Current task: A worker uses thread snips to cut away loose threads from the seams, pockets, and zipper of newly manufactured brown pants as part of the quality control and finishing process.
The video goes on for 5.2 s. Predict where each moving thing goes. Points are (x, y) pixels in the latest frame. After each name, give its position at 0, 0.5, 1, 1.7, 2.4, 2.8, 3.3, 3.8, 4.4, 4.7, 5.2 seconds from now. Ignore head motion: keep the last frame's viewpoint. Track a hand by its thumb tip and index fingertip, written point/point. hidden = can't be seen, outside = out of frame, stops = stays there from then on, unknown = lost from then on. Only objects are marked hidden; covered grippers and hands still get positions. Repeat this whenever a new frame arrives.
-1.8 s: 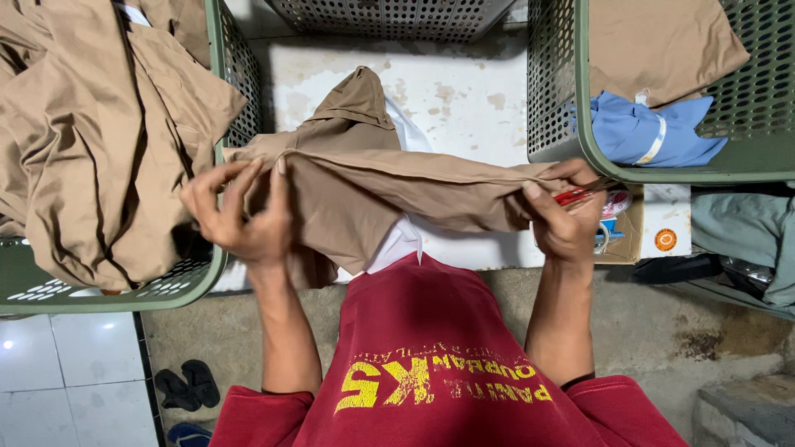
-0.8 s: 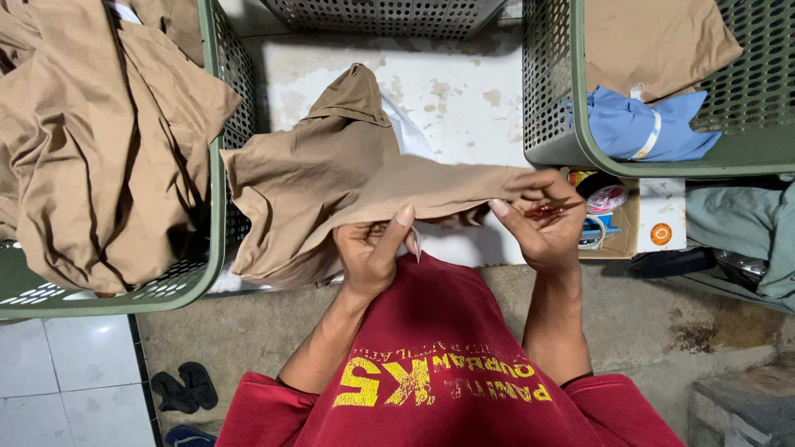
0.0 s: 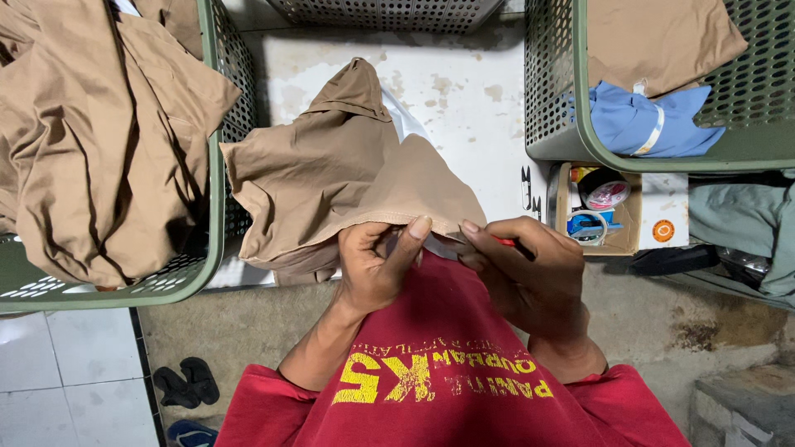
brown pants with white pockets: (348, 180) (349, 181) (347, 182) (348, 180) (350, 180) (346, 183) (354, 176) (337, 178) (344, 170) (342, 172) (340, 146)
red thread snips: (503, 242) (486, 236) (484, 235) (485, 232) (500, 234) (512, 230) (533, 213) (494, 198) (502, 212) (478, 213) (468, 200)
left hand: (427, 220)/(419, 247) (429, 227)/(415, 259) (427, 231)/(408, 261) (431, 224)/(413, 255) (427, 216)/(410, 247) (415, 212)/(409, 238) (376, 207)/(384, 201) (334, 209)/(341, 200) (362, 192)/(372, 210) (385, 204)/(378, 212) (411, 167)/(406, 171)
right hand: (469, 250)/(459, 232) (479, 241)/(464, 223) (475, 240)/(462, 224) (475, 235)/(463, 225) (451, 230)/(448, 210) (468, 214)/(468, 220) (526, 199)/(500, 205) (456, 211)/(453, 186) (455, 188)/(462, 182) (436, 203)/(434, 206) (423, 200)/(420, 195)

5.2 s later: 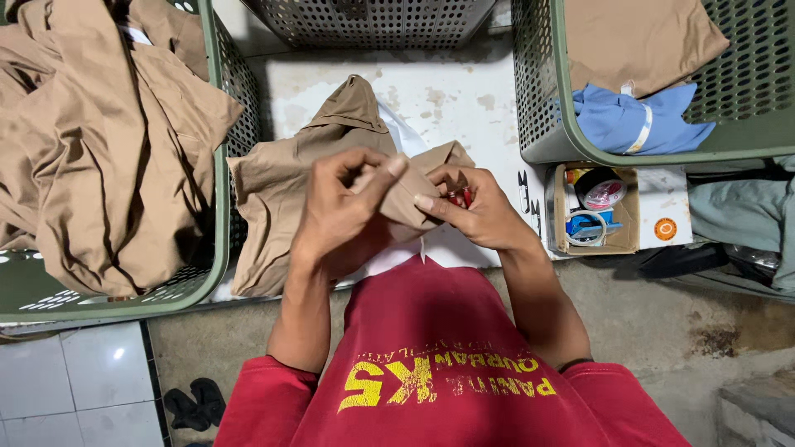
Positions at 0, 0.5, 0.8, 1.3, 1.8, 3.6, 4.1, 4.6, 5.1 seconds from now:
brown pants with white pockets: (335, 149) (351, 184) (351, 184) (352, 181) (351, 196) (261, 197) (253, 191) (300, 224) (334, 198)
red thread snips: (460, 196) (493, 191) (504, 167) (487, 182) (510, 138) (393, 200) (397, 162) (437, 156) (438, 145)
left hand: (402, 165)/(398, 169) (310, 110)/(306, 117) (309, 110)/(304, 118) (319, 122)/(315, 129) (426, 292)/(415, 294) outside unknown
right hand: (416, 198)/(414, 193) (452, 197)/(459, 200) (469, 167)/(468, 142) (450, 181)/(443, 174) (464, 133)/(459, 127) (367, 219)/(355, 189) (372, 168)/(369, 157) (419, 144)/(418, 146) (413, 144)/(410, 143)

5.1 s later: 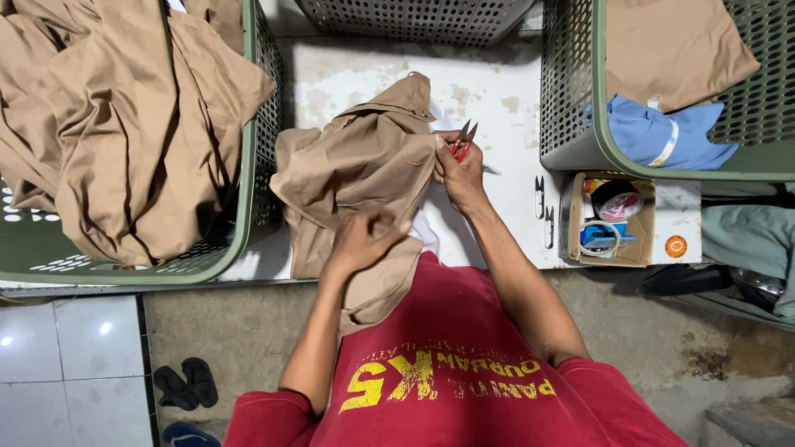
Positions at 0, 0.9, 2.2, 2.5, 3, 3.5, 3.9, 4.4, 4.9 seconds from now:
brown pants with white pockets: (354, 186) (352, 191) (352, 178) (363, 168) (411, 183) (404, 188) (400, 175) (408, 153) (401, 162)
red thread snips: (462, 143) (459, 146) (438, 173) (461, 168) (560, 91) (516, 73) (524, 122) (585, 91) (569, 87)
left hand: (405, 227)/(396, 220) (399, 168)/(406, 169) (404, 181)/(400, 168) (391, 171)/(388, 171) (449, 180)/(431, 180) (354, 116)/(366, 111) (312, 77)/(326, 48) (345, 94)/(362, 63) (352, 121)/(340, 104)
right hand: (438, 140)/(434, 139) (435, 145)/(431, 144) (412, 162)/(411, 164) (431, 165)/(433, 160) (505, 62)/(520, 82) (470, 68)/(474, 30) (485, 139)/(485, 129) (538, 84)/(551, 91) (518, 84)/(533, 91)

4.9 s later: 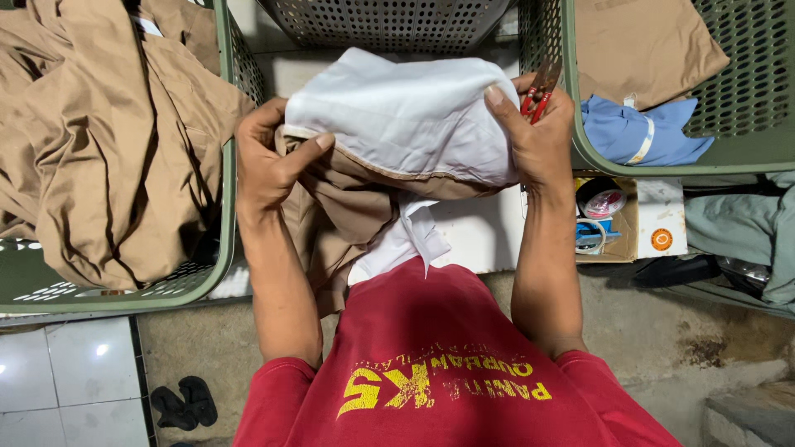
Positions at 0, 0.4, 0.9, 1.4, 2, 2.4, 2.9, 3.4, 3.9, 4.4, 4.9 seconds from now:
brown pants with white pockets: (379, 174) (370, 185) (369, 182) (374, 181) (374, 184) (377, 186) (379, 189) (371, 187) (357, 187) stops
red thread snips: (539, 93) (538, 128) (502, 170) (493, 180) (439, 184) (488, 210) (501, 196) (472, 185) (432, 238) (419, 186) (429, 178)
left hand: (327, 136)/(314, 120) (316, 133)/(300, 169) (314, 181)/(341, 179) (364, 188)/(368, 177) (378, 207)/(382, 194) (375, 205)/(379, 193) (369, 208)/(377, 186) (321, 210)/(340, 181) (365, 175)/(419, 176) (404, 192)/(441, 206) (427, 214)/(434, 224)
right hand: (490, 92)/(506, 98) (488, 125)/(502, 131) (479, 149)/(473, 171) (462, 193)/(458, 179) (405, 180)/(401, 170) (461, 221)/(478, 232) (457, 223)/(466, 196) (449, 170)/(442, 172) (400, 237)/(409, 232) (410, 187)/(423, 162) (419, 175)/(424, 166)

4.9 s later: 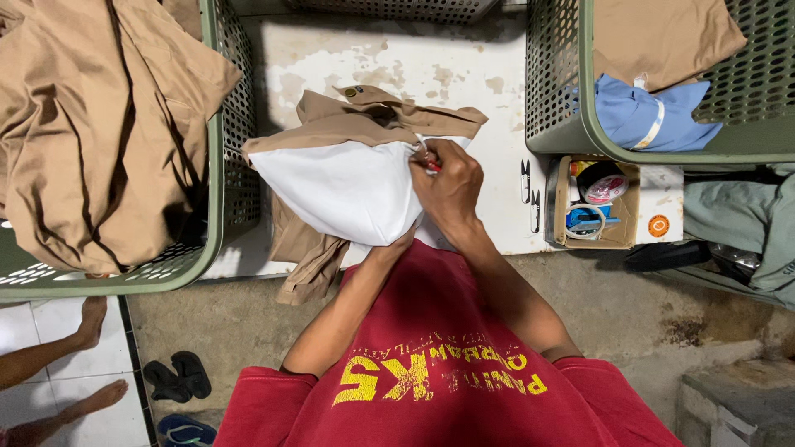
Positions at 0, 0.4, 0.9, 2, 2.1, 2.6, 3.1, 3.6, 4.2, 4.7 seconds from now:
brown pants with white pockets: (352, 174) (362, 168) (369, 172) (378, 166) (377, 166) (368, 166) (364, 164) (362, 169) (376, 183) (378, 192)
red thread snips: (430, 161) (442, 172) (476, 156) (487, 84) (474, 84) (470, 87) (454, 102) (440, 132) (482, 148) (510, 168)
left hand: (428, 200)/(433, 209) (353, 236)/(348, 229) (331, 164)/(308, 128) (353, 75)/(368, 59) (354, 57)/(375, 32) (331, 73)/(338, 55) (292, 47)/(293, 85) (332, 74)/(323, 69) (377, 129)/(344, 93) (368, 149)/(350, 112)
right hand: (420, 157)/(425, 148) (442, 148)/(438, 149) (467, 118)/(464, 119) (450, 71)/(452, 72) (442, 71)/(443, 73) (441, 72)/(443, 84) (429, 90)/(432, 96) (409, 122)/(406, 126) (446, 124)/(441, 130) (478, 136)/(475, 139)

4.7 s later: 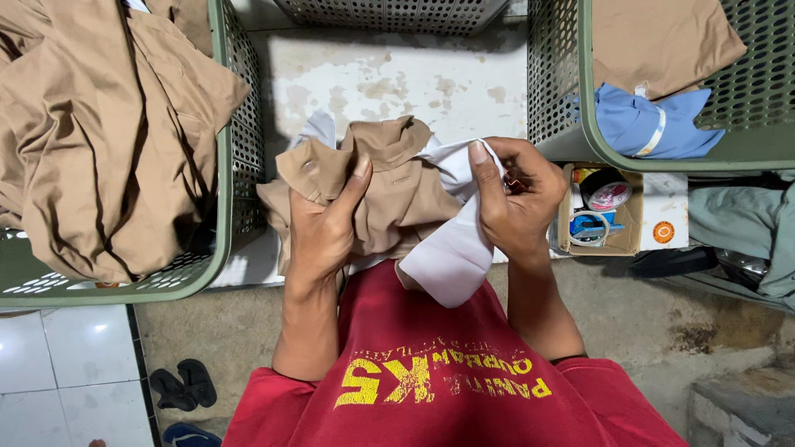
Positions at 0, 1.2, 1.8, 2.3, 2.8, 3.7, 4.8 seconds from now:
brown pants with white pockets: (385, 205) (378, 205) (366, 202) (365, 203) (365, 202) (371, 205) (374, 204)
red thread snips: (513, 180) (480, 180) (454, 210) (451, 210) (456, 210) (468, 217) (478, 207)
left hand: (375, 163)/(358, 128) (404, 167)/(375, 139) (412, 178)/(373, 150) (415, 174)/(373, 140) (410, 172)/(369, 138) (428, 182)/(399, 145) (412, 174)/(390, 139)
right hand: (482, 149)/(479, 152) (438, 173)/(449, 147) (437, 218)/(435, 193) (436, 215)/(431, 194) (440, 210)/(436, 195) (423, 204)/(429, 186) (456, 216)/(462, 177)

